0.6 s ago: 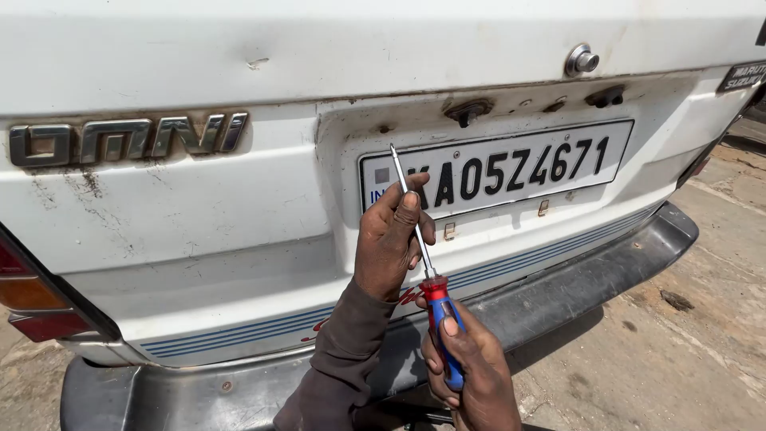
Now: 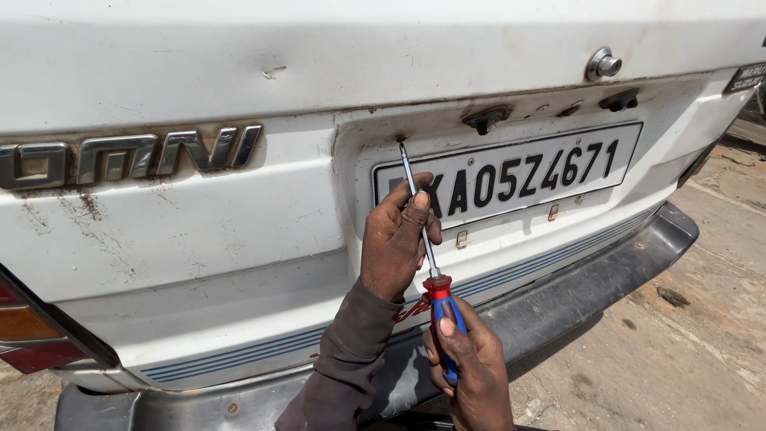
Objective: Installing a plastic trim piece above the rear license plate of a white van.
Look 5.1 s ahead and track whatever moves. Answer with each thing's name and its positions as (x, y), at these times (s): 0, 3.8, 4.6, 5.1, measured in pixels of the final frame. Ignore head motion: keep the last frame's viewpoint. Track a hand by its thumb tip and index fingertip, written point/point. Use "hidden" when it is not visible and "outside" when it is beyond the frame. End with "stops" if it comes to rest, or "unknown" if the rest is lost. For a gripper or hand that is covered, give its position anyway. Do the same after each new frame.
red and blue screwdriver: (434, 273) (447, 285) (432, 283) (415, 276)
small rusty screw: (401, 139) (411, 157) (399, 151) (388, 149)
left hand: (422, 194)/(432, 180) (411, 224)/(429, 245) (398, 219)/(423, 237) (403, 218)/(425, 227)
right hand: (445, 316)/(427, 303) (435, 328)/(457, 295) (422, 334)/(444, 309) (439, 339)/(426, 314)

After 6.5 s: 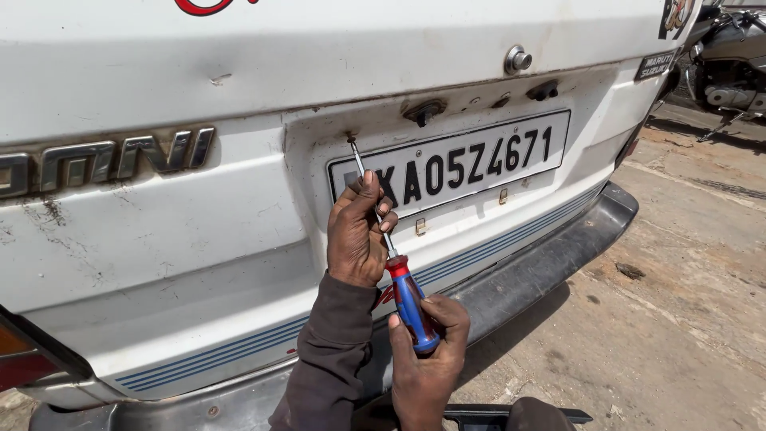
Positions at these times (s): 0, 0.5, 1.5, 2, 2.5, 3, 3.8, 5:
red and blue screwdriver: (394, 254) (399, 251) (589, 285) (582, 283) (578, 284) (585, 276) (551, 190) (537, 192)
small rusty screw: (351, 139) (350, 137) (396, 281) (412, 328) stops
left hand: (363, 176)/(374, 183) (348, 149)/(373, 151) (421, 331)/(414, 326) (426, 329)/(408, 319) (435, 334)/(407, 321) (436, 333)/(408, 322) (541, 135)/(536, 143) (524, 132)/(528, 140)
right hand: (394, 318)/(425, 301) (408, 307)/(422, 293) (620, 326)/(615, 318) (615, 321)/(600, 309) (600, 318)/(592, 300) (609, 310)/(598, 292) (573, 219)/(557, 209) (567, 216)/(533, 218)

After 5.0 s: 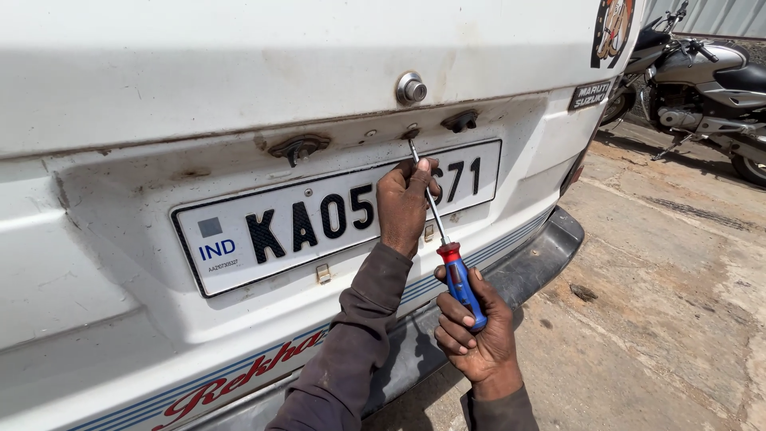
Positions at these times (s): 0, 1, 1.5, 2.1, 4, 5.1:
red and blue screwdriver: (445, 239) (427, 227) (427, 233) (430, 231) hidden hidden
small rusty screw: (410, 134) (402, 119) (402, 124) (402, 127) hidden hidden
left hand: (428, 162)/(439, 171) (431, 208)/(441, 225) (424, 212)/(443, 215) (444, 224)/(444, 222) unknown
right hand: (479, 272)/(440, 272) (441, 264)/(434, 260) (454, 262)/(433, 243) (453, 253)/(438, 236) unknown

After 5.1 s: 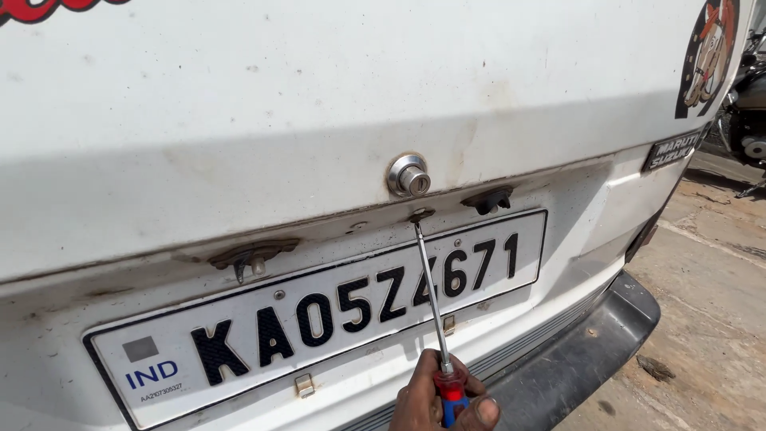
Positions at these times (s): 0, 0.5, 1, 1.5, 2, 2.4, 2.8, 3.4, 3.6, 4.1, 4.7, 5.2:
red and blue screwdriver: hidden (455, 353) (437, 361) (434, 377) (413, 402) (414, 392) (414, 407) (419, 403) (423, 389) (424, 397) (406, 410) (406, 406)
small rusty screw: hidden (411, 211) (402, 216) (395, 228) (369, 250) (372, 247) (365, 262) (375, 262) (380, 253) (374, 256) (364, 266) (354, 260)
left hand: (481, 387)/(463, 365) (446, 350)/(470, 363) (421, 341)/(447, 365) (415, 346)/(441, 371) (412, 343)/(427, 350) (402, 338)/(427, 339) (400, 328)/(429, 330) (402, 316)/(431, 318) (409, 315)/(435, 316) (404, 310)/(431, 306) (394, 303)/(422, 302) (385, 287)/(393, 295)

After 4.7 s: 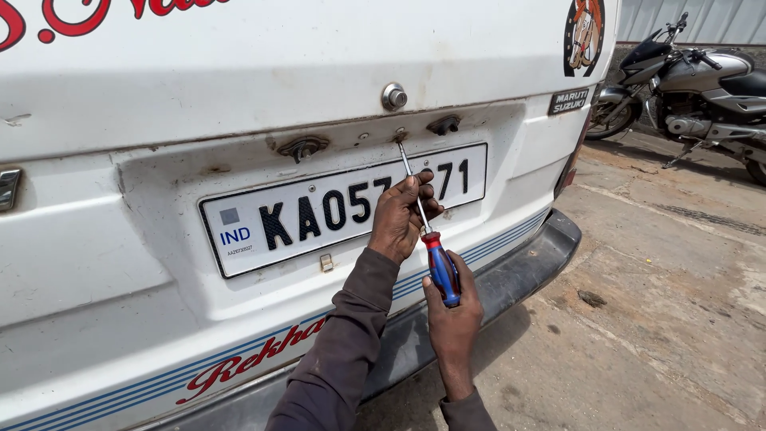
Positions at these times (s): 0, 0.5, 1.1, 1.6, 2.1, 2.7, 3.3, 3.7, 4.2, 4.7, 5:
red and blue screwdriver: (427, 229) (427, 226) (422, 227) (424, 226) (424, 225) (424, 229) (456, 261) (517, 322) (514, 331) (508, 359) (498, 384)
small rusty screw: (399, 140) (393, 137) (389, 137) (391, 136) (388, 138) (395, 135) hidden hidden hidden (379, 298) hidden
left hand: (414, 174)/(431, 177) (407, 168)/(411, 176) (406, 165)/(403, 174) (398, 161)/(414, 169) (395, 164)/(410, 165) (385, 139)/(403, 143) (392, 134)/(401, 137) (397, 131)/(411, 138) (393, 137)/(410, 142) (385, 304)/(383, 297) (376, 354)/(367, 346)
right hand: (433, 272)/(459, 249) (431, 275)/(447, 266) (437, 275)/(448, 272) (427, 277)/(445, 267) (434, 281)/(455, 271) (427, 284)/(445, 273) (462, 317)/(472, 310) (531, 383)/(540, 375) (535, 389)/(544, 386) (535, 417)/(543, 412) outside/(524, 430)

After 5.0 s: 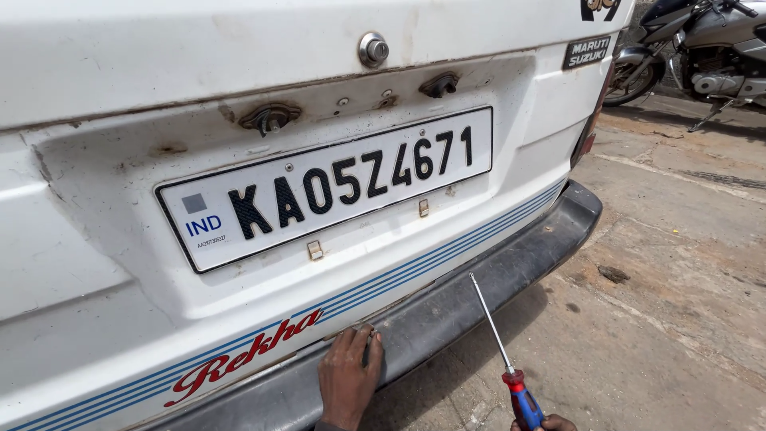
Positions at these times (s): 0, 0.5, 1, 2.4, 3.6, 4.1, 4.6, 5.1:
red and blue screwdriver: (509, 366) (531, 377) (591, 380) (619, 418) outside (581, 430) (554, 408) (538, 404)
black plastic trim piece: hidden (440, 430) (440, 430) (440, 430) (450, 412) (335, 188) (320, 117) (283, 126)
left hand: (376, 337)/(368, 330) (370, 346)/(363, 336) (377, 343)/(368, 333) (385, 337)/(368, 326) outside/(411, 403) (299, 226)/(300, 165) (290, 151)/(292, 97) (294, 149)/(289, 102)
right hand: (539, 421)/(537, 413) outside/(567, 428) outside outside outside unknown

